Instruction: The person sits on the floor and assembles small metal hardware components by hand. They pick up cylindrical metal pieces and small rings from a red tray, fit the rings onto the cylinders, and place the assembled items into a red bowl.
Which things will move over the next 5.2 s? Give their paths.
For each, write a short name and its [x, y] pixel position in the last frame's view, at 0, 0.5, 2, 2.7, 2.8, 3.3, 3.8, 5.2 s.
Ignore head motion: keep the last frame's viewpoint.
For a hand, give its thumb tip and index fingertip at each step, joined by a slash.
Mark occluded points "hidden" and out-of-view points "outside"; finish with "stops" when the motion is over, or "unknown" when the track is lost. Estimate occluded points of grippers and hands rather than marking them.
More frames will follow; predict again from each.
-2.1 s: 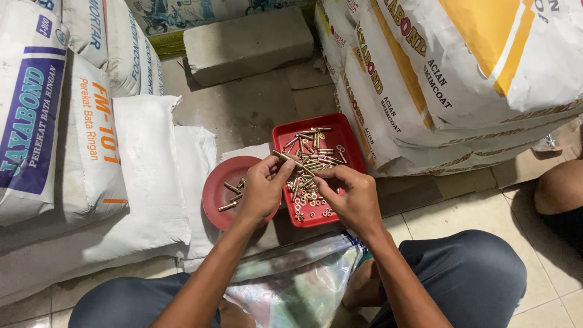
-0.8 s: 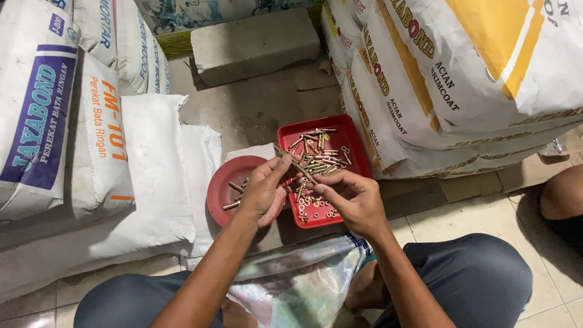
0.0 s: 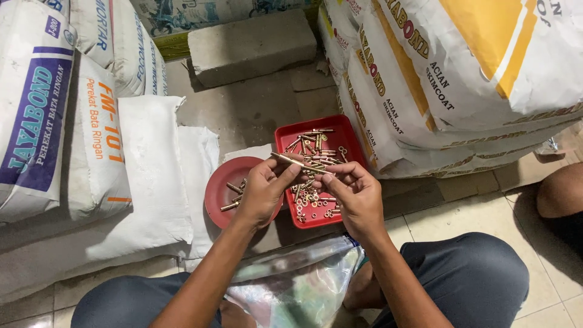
brass sleeve anchor bolt: [299, 164] [295, 164] [284, 177] [279, 188] [279, 186] [287, 181] [304, 170] [294, 167]
left hand: [298, 166]/[302, 159] [290, 161]/[307, 166] [289, 177]/[290, 176] [288, 193]/[288, 187] [288, 191]/[288, 187] [290, 182]/[291, 173] [293, 175]/[299, 169] [290, 176]/[299, 173]
right hand: [327, 178]/[328, 168] [338, 167]/[336, 163] [331, 202]/[332, 191] [317, 205]/[321, 203] [317, 206]/[322, 203] [308, 192]/[309, 190] [316, 165]/[316, 157] [321, 214]/[319, 209]

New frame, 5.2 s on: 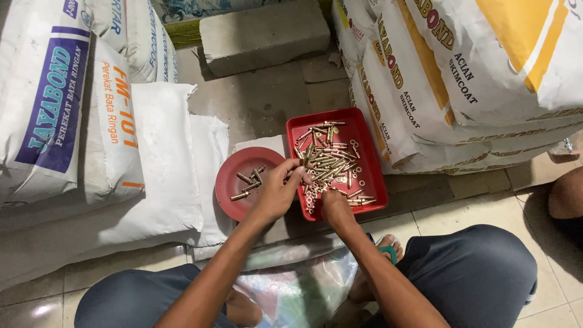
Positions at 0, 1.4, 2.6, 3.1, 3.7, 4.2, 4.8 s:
brass sleeve anchor bolt: [305, 159] [316, 173] [319, 176] [319, 176] [320, 176] [318, 175] [315, 173]
left hand: [301, 169]/[310, 165] [306, 179]/[312, 173] stops
right hand: [328, 208]/[326, 203] [331, 172]/[331, 159] [335, 172]/[333, 174] [334, 168]/[338, 183] [338, 182]/[333, 153] [348, 153]/[343, 190] [328, 169]/[323, 179]

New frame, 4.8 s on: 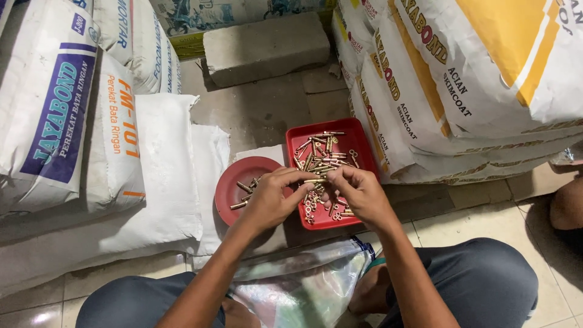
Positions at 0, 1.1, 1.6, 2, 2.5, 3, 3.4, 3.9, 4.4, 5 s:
brass sleeve anchor bolt: [316, 180] [317, 180] [319, 180] [320, 179] [292, 192] [258, 189] [265, 175] stops
left hand: [310, 188]/[316, 177] [316, 183]/[318, 188] [311, 185]/[313, 181] [310, 181]/[313, 190] [285, 191]/[285, 199] [265, 204]/[261, 182] [317, 220]/[318, 210] [322, 221]/[321, 214] [314, 179]/[319, 168] [303, 173]/[307, 168]
right hand: [328, 176]/[323, 185] [326, 182]/[326, 180] [332, 180]/[329, 185] [331, 184]/[328, 174] [300, 191]/[298, 185] [312, 183]/[313, 173] [334, 209]/[336, 199] [331, 204]/[338, 198] [331, 185]/[328, 174] [331, 175]/[327, 166]

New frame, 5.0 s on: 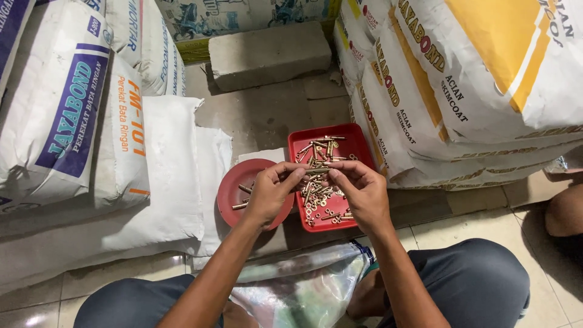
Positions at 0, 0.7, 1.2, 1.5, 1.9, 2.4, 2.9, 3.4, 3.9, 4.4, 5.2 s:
brass sleeve anchor bolt: [316, 170] [321, 183] [310, 184] [308, 184] [307, 183] [318, 183] [319, 183] [308, 181] [299, 182] [308, 180] [321, 185]
left hand: [305, 170]/[308, 167] [319, 190]/[324, 186] [314, 188]/[317, 179] [312, 190]/[314, 181] [307, 190]/[310, 181] [313, 192]/[317, 183] [315, 192]/[320, 184] [308, 187]/[310, 176] [299, 188]/[301, 180] [302, 188]/[306, 180] [312, 193]/[316, 184]
right hand: [332, 173]/[328, 164] [330, 178]/[327, 172] [328, 197]/[330, 195] [324, 206]/[329, 203] [327, 194]/[328, 191] [328, 177]/[326, 170] [329, 176]/[325, 173] [326, 194]/[329, 188] [328, 212]/[331, 209] [330, 179]/[329, 166] [335, 186]/[332, 177]

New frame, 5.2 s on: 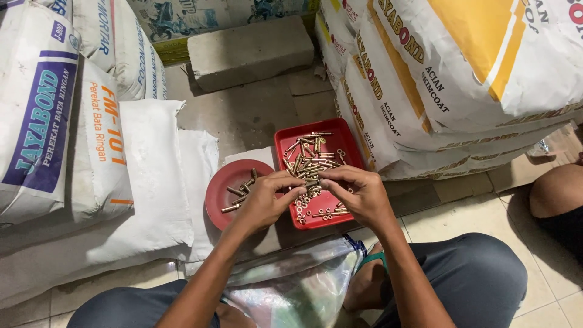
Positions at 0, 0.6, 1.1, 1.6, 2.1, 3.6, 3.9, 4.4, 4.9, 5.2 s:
brass sleeve anchor bolt: [311, 184] [313, 183] [315, 185] [316, 187] [317, 187] [287, 195] [248, 190] stops
left hand: [302, 192]/[306, 184] [304, 190]/[309, 183] [307, 193]/[311, 186] [307, 194]/[313, 185] [307, 195]/[312, 187] [276, 201]/[280, 204] [255, 207]/[251, 194] [308, 217]/[309, 211] [313, 220]/[315, 216] [319, 212]/[320, 209]
right hand: [324, 184]/[320, 176] [329, 187]/[323, 173] [330, 189]/[324, 178] [341, 166]/[338, 198] [329, 196]/[325, 186] [294, 191]/[291, 194] [284, 200]/[278, 188] [338, 211]/[336, 203] [338, 208]/[335, 201] [331, 202]/[329, 197]

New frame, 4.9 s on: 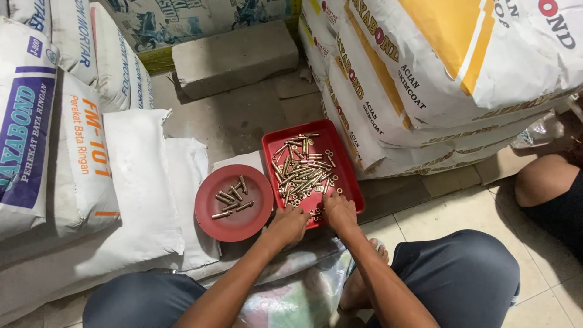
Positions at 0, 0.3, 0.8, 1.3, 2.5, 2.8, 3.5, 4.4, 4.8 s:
brass sleeve anchor bolt: hidden hidden [286, 201] [293, 187] [282, 181] [277, 181] [275, 196] [285, 191] [295, 185]
left hand: [304, 223]/[307, 219] [308, 214]/[310, 212] [290, 205]/[296, 200] [289, 198]/[294, 198] [281, 187]/[286, 181] [282, 190]/[279, 181] [274, 203]/[278, 191] [275, 199]/[279, 188] [291, 195]/[296, 185]
right hand: [329, 209]/[326, 202] [322, 204]/[320, 199] [320, 188]/[322, 185] [297, 183]/[300, 176] [288, 194]/[290, 179] [299, 197]/[302, 196] [301, 209]/[304, 207] [297, 190]/[296, 180] [304, 183]/[302, 171]

